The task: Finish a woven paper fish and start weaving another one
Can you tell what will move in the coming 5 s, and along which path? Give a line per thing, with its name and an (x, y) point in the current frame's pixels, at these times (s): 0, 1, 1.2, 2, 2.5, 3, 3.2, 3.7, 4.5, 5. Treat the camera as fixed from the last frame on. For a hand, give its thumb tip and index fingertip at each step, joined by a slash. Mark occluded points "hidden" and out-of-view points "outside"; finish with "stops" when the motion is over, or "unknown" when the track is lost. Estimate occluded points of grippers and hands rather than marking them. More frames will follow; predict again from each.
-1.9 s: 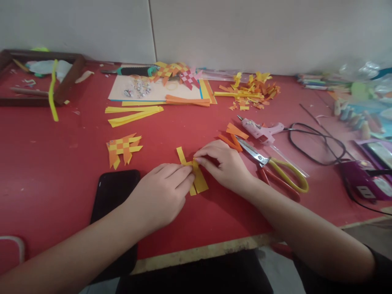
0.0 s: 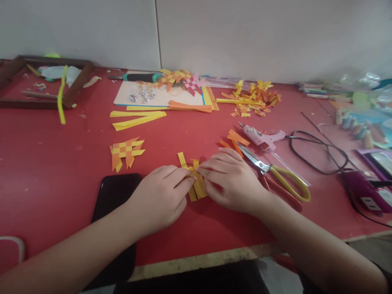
orange paper strip: (228, 145) (228, 145) (228, 145) (210, 169) (196, 170) (189, 175) (185, 175) (188, 193) (184, 207) (201, 228)
pink hot glue gun: (260, 138) (260, 138) (260, 138) (260, 138) (260, 138) (260, 138) (260, 138) (260, 138) (238, 160) (224, 172)
left hand: (187, 193)/(194, 180) (205, 216)/(195, 177) (205, 217)/(195, 177) (199, 195)/(192, 171) (187, 179)/(181, 181) (176, 177)/(174, 183) (176, 169)/(163, 183) (181, 186)/(166, 191) (174, 190)/(164, 193) (194, 227)/(202, 206)
right hand: (206, 177)/(197, 176) (205, 178)/(196, 174) (206, 178)/(198, 175) (221, 166)/(218, 169) (210, 171)/(206, 173) (207, 178)/(205, 179) (202, 181)/(201, 183) (252, 143)/(244, 140) unknown

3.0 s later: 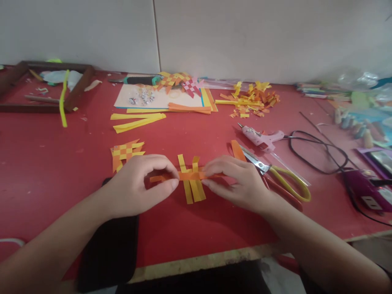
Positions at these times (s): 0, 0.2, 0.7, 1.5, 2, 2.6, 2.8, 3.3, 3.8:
orange paper strip: (189, 176) (185, 175) (189, 194) (185, 208) (202, 228) stops
pink hot glue gun: (259, 138) (259, 138) (259, 138) (237, 159) (224, 173) (216, 170) (215, 168) (211, 163) (226, 159)
left hand: (176, 178)/(175, 183) (176, 169)/(163, 184) (181, 187)/(166, 192) (174, 190)/(165, 194) (194, 228)/(202, 206) (194, 231)/(202, 204) (194, 231)/(200, 204) stops
right hand: (207, 179)/(205, 180) (202, 182)/(201, 183) (251, 143)/(243, 140) unknown

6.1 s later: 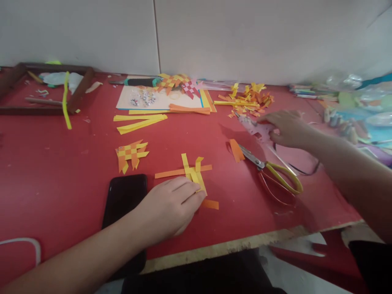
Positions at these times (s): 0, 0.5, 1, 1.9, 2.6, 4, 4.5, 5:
orange paper strip: (208, 203) (192, 202) (197, 185) (192, 171) stops
left hand: (192, 201)/(202, 195) (185, 204)/(183, 198) (184, 188)/(182, 192) (180, 170)/(179, 169) (179, 175)/(179, 175) (180, 176)/(180, 178) (197, 196)/(196, 184) (204, 201)/(196, 186)
right hand: (267, 127)/(260, 122) (228, 164)/(227, 159) (207, 184)/(209, 186) (204, 168)/(207, 166) (203, 172)/(208, 169) (202, 173)/(205, 165) stops

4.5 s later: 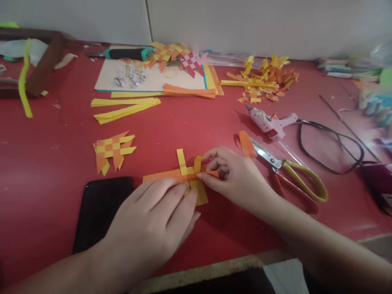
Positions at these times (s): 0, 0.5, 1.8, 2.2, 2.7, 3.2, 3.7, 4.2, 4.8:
left hand: (194, 207)/(193, 191) (202, 214)/(194, 192) (210, 226)/(196, 188) (215, 239)/(195, 188) (210, 227)/(195, 188) (183, 193)/(184, 189) (185, 194)/(186, 182) (181, 192)/(181, 174) (182, 194)/(181, 176)
right hand: (201, 174)/(204, 164) (201, 174)/(205, 165) (217, 171)/(211, 162) (218, 172)/(214, 171) (208, 188)/(196, 181) (199, 186)/(196, 182) (203, 186)/(195, 180) (201, 186)/(190, 181) (200, 186)/(190, 185)

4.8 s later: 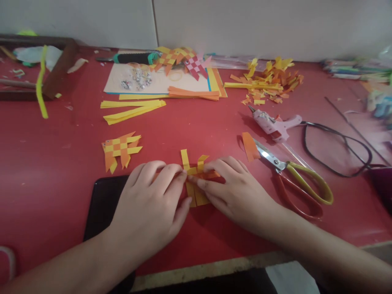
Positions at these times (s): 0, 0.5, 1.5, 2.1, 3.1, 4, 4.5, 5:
left hand: (186, 193)/(185, 175) (186, 193)/(185, 175) (183, 185)/(185, 176) (190, 200)/(197, 190) (192, 193)/(193, 191) (186, 180)/(185, 160) (183, 180)/(182, 152) (181, 183)/(188, 176)
right hand: (203, 185)/(194, 184) (204, 186)/(195, 185) (211, 184)/(197, 181) (210, 183)/(202, 183) (209, 176)/(205, 154) (207, 188)/(204, 190) (206, 186)/(201, 188) (204, 185)/(193, 178)

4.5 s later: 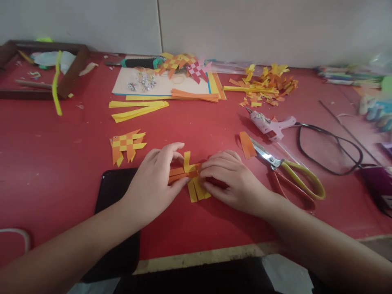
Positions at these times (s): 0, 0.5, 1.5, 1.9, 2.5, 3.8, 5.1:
left hand: (184, 174)/(183, 148) (183, 176)/(189, 170) (183, 178)/(188, 175) (188, 187)/(189, 184) (193, 189)/(189, 190) (194, 189)/(193, 183) (196, 190)/(195, 176)
right hand: (205, 179)/(201, 181) (203, 178)/(193, 172) (207, 179)/(194, 178) (205, 174)/(202, 168) (200, 183)/(198, 180) (204, 180)/(199, 181) (205, 182)/(197, 183)

